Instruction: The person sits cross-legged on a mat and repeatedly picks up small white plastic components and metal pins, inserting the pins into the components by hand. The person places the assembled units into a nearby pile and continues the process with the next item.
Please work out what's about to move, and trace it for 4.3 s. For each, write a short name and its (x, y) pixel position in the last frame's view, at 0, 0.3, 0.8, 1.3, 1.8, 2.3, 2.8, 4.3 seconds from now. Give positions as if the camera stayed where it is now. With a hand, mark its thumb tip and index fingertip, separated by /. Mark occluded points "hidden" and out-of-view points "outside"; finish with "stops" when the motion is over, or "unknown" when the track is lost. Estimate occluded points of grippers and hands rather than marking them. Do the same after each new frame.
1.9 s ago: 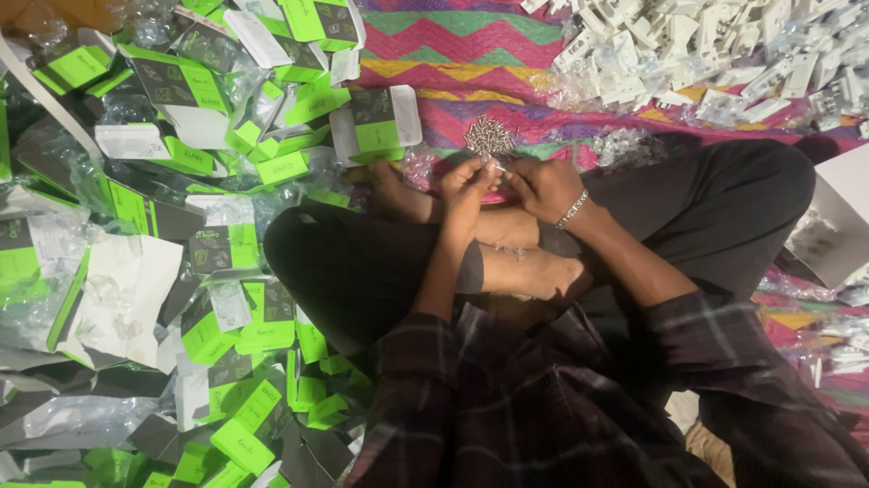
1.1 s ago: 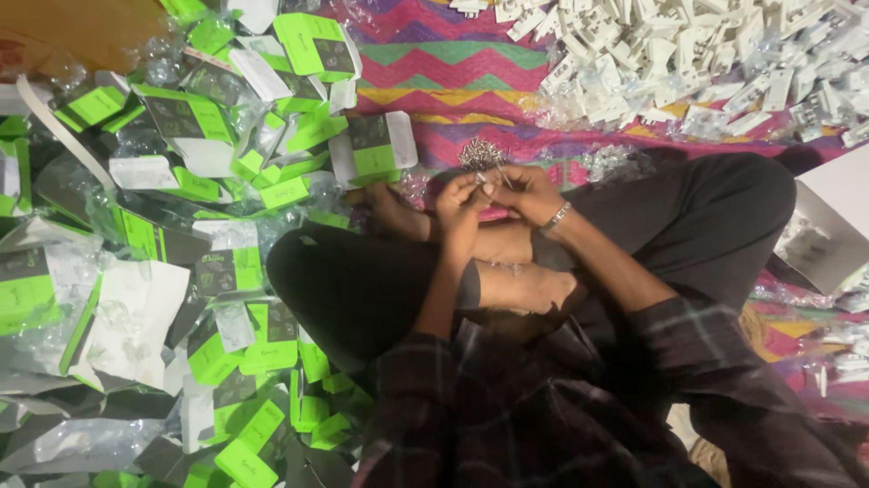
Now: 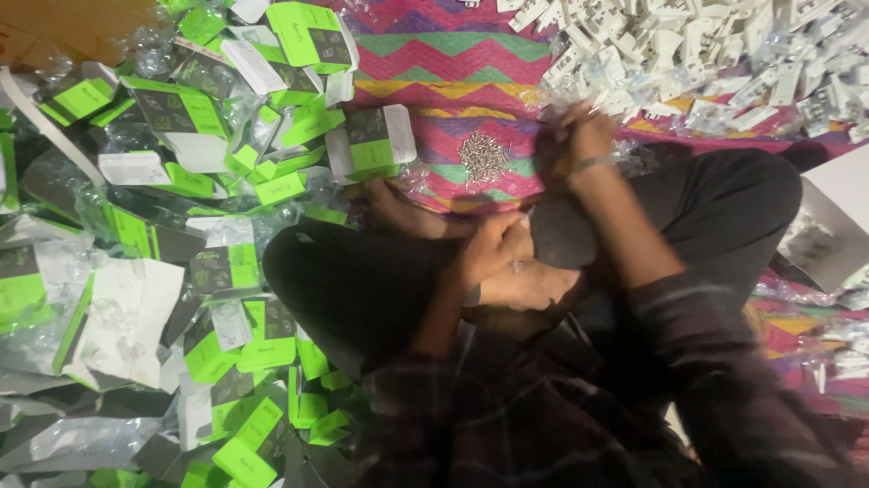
yellow-handled screwdriver: (545, 155) (567, 129) (544, 141) (497, 190) (514, 179) (530, 168) (523, 173) (503, 176)
small clear plastic packet: hidden hidden hidden hidden hidden (514, 182) (504, 186) (488, 183)
left hand: (515, 216)/(519, 213) (481, 169)/(473, 146) (474, 171)/(468, 149) (433, 193)/(430, 183) (301, 237)/(293, 221) (508, 194)/(508, 176) (498, 186)/(503, 185) (492, 189)/(481, 170)
right hand: (571, 92)/(562, 116) (558, 112)/(549, 133) (519, 136)/(519, 149) (480, 204)/(471, 190) (562, 153)/(573, 145) (524, 169)/(524, 175) (509, 184)/(510, 192) (491, 187)/(486, 182)

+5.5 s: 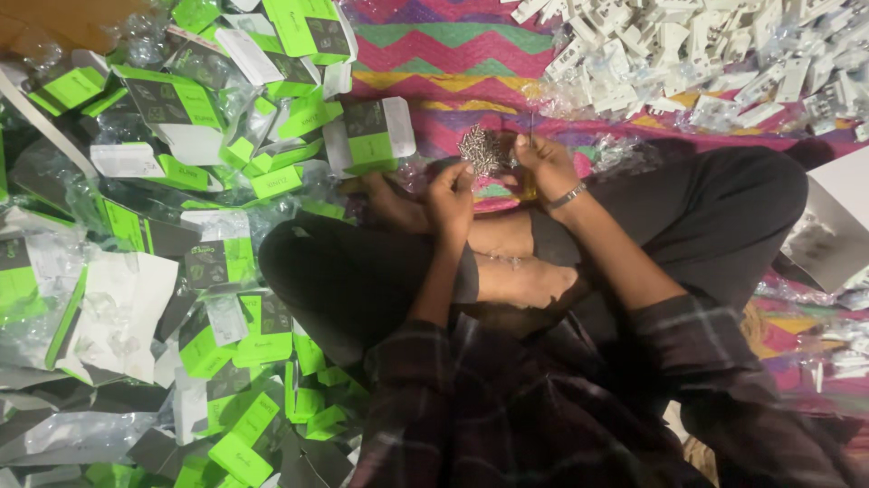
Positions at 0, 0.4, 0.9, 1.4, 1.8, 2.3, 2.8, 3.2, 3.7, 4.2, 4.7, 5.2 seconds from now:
yellow-handled screwdriver: (530, 138) (540, 135) (514, 151) (500, 156) hidden hidden hidden (531, 169) (530, 161) (520, 171) (506, 186) (516, 176)
small clear plastic packet: hidden hidden hidden hidden hidden hidden hidden (506, 179) (503, 175) (489, 174) (486, 176) (490, 186)
left hand: (470, 168)/(469, 162) (461, 172)/(453, 154) (446, 167)/(448, 152) (449, 157)/(443, 146) (466, 176)/(461, 172) (273, 231)/(219, 205) (475, 182)/(471, 172) (504, 179)/(509, 177) (503, 179)/(508, 180) (491, 168)/(494, 168) (484, 171)/(489, 167) (499, 181)/(477, 155)
right hand: (522, 136)/(508, 142) (524, 129)/(520, 149) (495, 152)/(494, 152) (478, 160)/(478, 163) (467, 170)/(464, 175) (573, 152)/(571, 127) (607, 136)/(612, 120) (514, 186)/(511, 176) (514, 172)/(514, 175) (522, 185)/(511, 161) (511, 197)/(500, 180) (497, 182)/(494, 176)

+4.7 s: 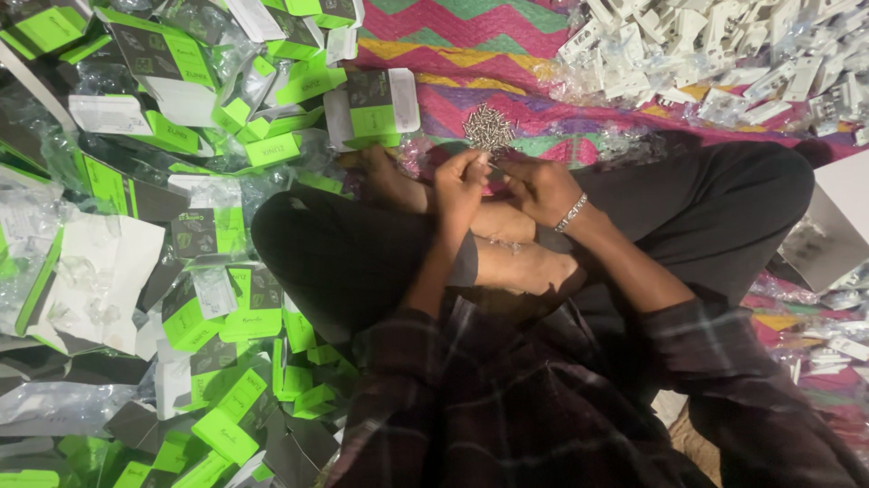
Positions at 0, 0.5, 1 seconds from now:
yellow-handled screwdriver: (505, 171) (516, 161) (592, 93)
left hand: (484, 154)/(488, 151) (499, 166)/(478, 138) (513, 224)/(509, 179)
right hand: (510, 183)/(499, 164) (497, 166)/(494, 160) (574, 69)/(566, 89)

